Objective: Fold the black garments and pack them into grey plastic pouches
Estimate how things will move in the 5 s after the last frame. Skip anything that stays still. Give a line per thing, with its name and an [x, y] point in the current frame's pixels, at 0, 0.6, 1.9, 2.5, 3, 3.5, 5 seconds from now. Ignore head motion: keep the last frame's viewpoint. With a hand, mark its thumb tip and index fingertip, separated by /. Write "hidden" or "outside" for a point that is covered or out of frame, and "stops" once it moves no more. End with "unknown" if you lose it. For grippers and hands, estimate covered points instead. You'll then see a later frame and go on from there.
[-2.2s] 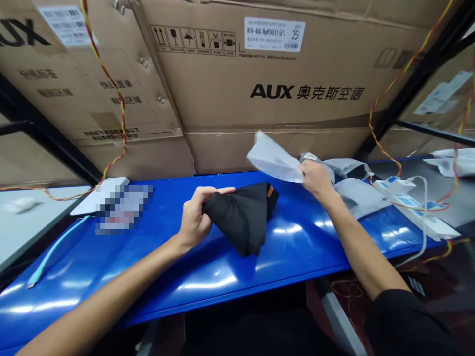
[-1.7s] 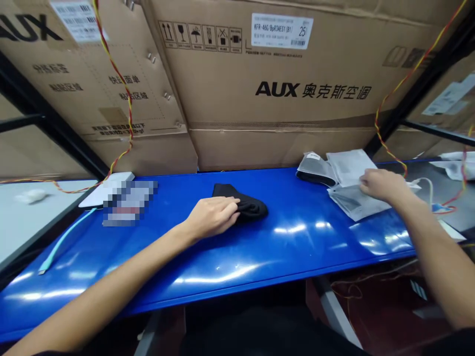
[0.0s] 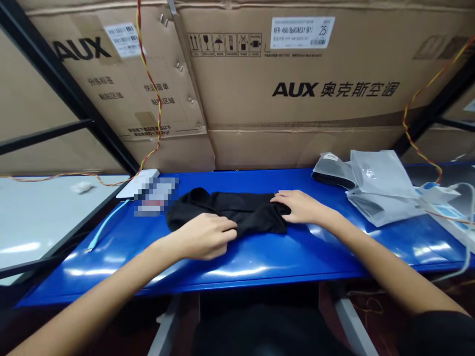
black garment with orange tag: [234, 213] [256, 210] [260, 206] [263, 208] [259, 213] [259, 211] [286, 199]
left hand: [224, 239]/[229, 243] [234, 239]/[237, 233] [246, 194]/[243, 179] [246, 177]/[246, 175] [239, 202]/[242, 204] [227, 223]/[227, 226] [273, 202]/[274, 186]
right hand: [280, 210]/[272, 204] [277, 176]/[281, 182] [270, 214]/[267, 199] [295, 174]/[291, 174] [303, 206]/[298, 205] [313, 228]/[304, 228] [238, 215]/[240, 203]

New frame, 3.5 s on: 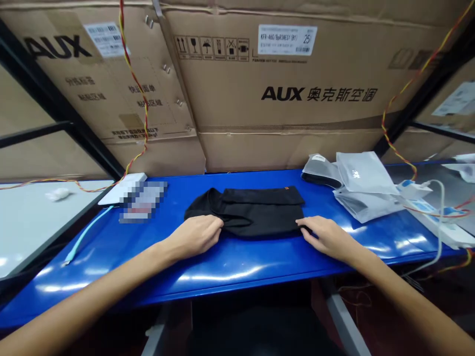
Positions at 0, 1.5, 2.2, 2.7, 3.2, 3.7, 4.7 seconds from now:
black garment with orange tag: [251, 212] [278, 199] [261, 202] [255, 197] [243, 193] [262, 189] [263, 197]
left hand: [219, 224]/[219, 228] [265, 202]/[266, 187] [244, 201]/[255, 197] [241, 191]/[230, 175] [227, 184]/[228, 155] [267, 198]/[270, 181] [255, 218]/[271, 208]
right hand: [304, 227]/[295, 227] [231, 216]/[232, 204] [273, 220]/[271, 194] [263, 216]/[265, 192] [253, 212]/[256, 189] [253, 211]/[252, 186] [358, 178]/[358, 176]

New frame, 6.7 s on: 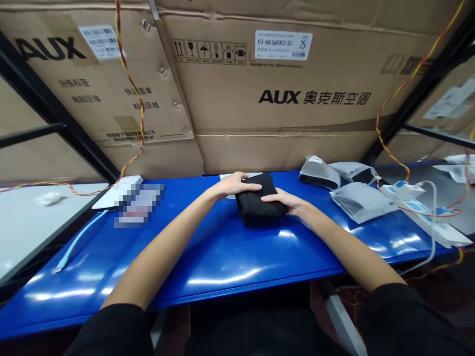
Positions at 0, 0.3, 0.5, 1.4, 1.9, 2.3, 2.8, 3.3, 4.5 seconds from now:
black garment with orange tag: [260, 200] [266, 190] [264, 190] [270, 196] [267, 191] [264, 189] [265, 191] hidden [246, 190]
grey plastic pouch: [232, 184] [237, 186] [235, 190] [246, 185] [242, 180] [237, 181] [232, 192] [223, 192] [231, 190]
left hand: [258, 184]/[255, 184] [238, 195]/[241, 190] [240, 190]/[243, 192] [249, 183]/[253, 182] [243, 190]/[250, 186] [248, 196]/[252, 191] [249, 190]/[256, 176] [246, 193]/[253, 188] [257, 201]/[253, 205]
right hand: [261, 199]/[256, 191] [271, 192]/[267, 188] [271, 192]/[267, 185] [271, 195]/[267, 184] [268, 188]/[271, 177] [263, 186]/[259, 186] [257, 197]/[257, 185] unknown

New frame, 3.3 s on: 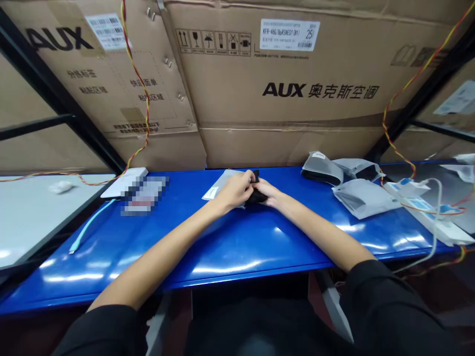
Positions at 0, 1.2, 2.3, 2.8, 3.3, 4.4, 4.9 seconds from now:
black garment with orange tag: hidden [247, 184] [242, 193] hidden hidden hidden hidden
grey plastic pouch: [225, 185] [232, 183] [235, 202] [236, 206] [232, 206] [228, 206] [232, 207]
left hand: [247, 186]/[254, 182] [258, 195]/[254, 198] [239, 195]/[239, 185] [240, 198]/[243, 181] [244, 197]/[250, 184] [248, 196]/[250, 186] [245, 195]/[250, 188]

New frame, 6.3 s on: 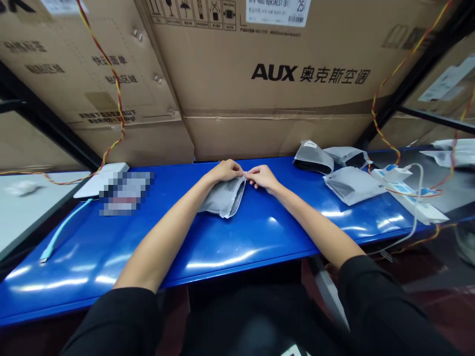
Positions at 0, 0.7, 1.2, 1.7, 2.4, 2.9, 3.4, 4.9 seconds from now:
grey plastic pouch: [224, 196] [223, 186] [215, 184] [222, 182] [284, 168] [293, 164] [311, 156] [311, 156]
grey plastic pouch: [314, 156] [314, 156] [314, 156] [314, 156] [307, 132] [270, 151] [239, 174] [239, 179]
black garment with white logo: [312, 166] [312, 166] [312, 166] [312, 166] [310, 140] [275, 163] [240, 180] [240, 181]
left hand: [244, 174]/[244, 178] [232, 156]/[234, 158] [241, 163]/[241, 167] [233, 199]/[238, 182] [275, 183]/[285, 180] unknown
right hand: [244, 175]/[245, 179] [239, 196]/[242, 197] [226, 204]/[230, 207] [284, 167]/[282, 160] [321, 131]/[313, 123] [287, 152]/[272, 145] [247, 180]/[236, 179] unknown

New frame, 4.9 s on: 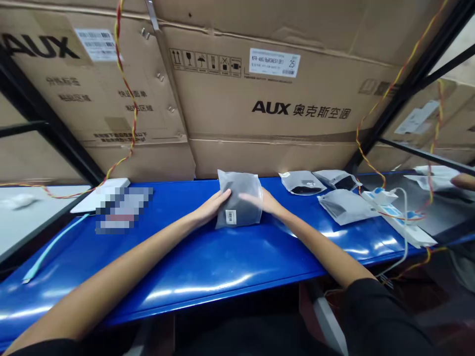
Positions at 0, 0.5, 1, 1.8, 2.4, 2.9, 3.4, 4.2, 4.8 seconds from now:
grey plastic pouch: [239, 199] [241, 201] [254, 190] [272, 175] [316, 178] stops
black garment with white logo: [240, 201] [244, 202] [246, 208] [249, 216] [254, 212] [241, 209] [218, 213] [228, 226] [233, 226]

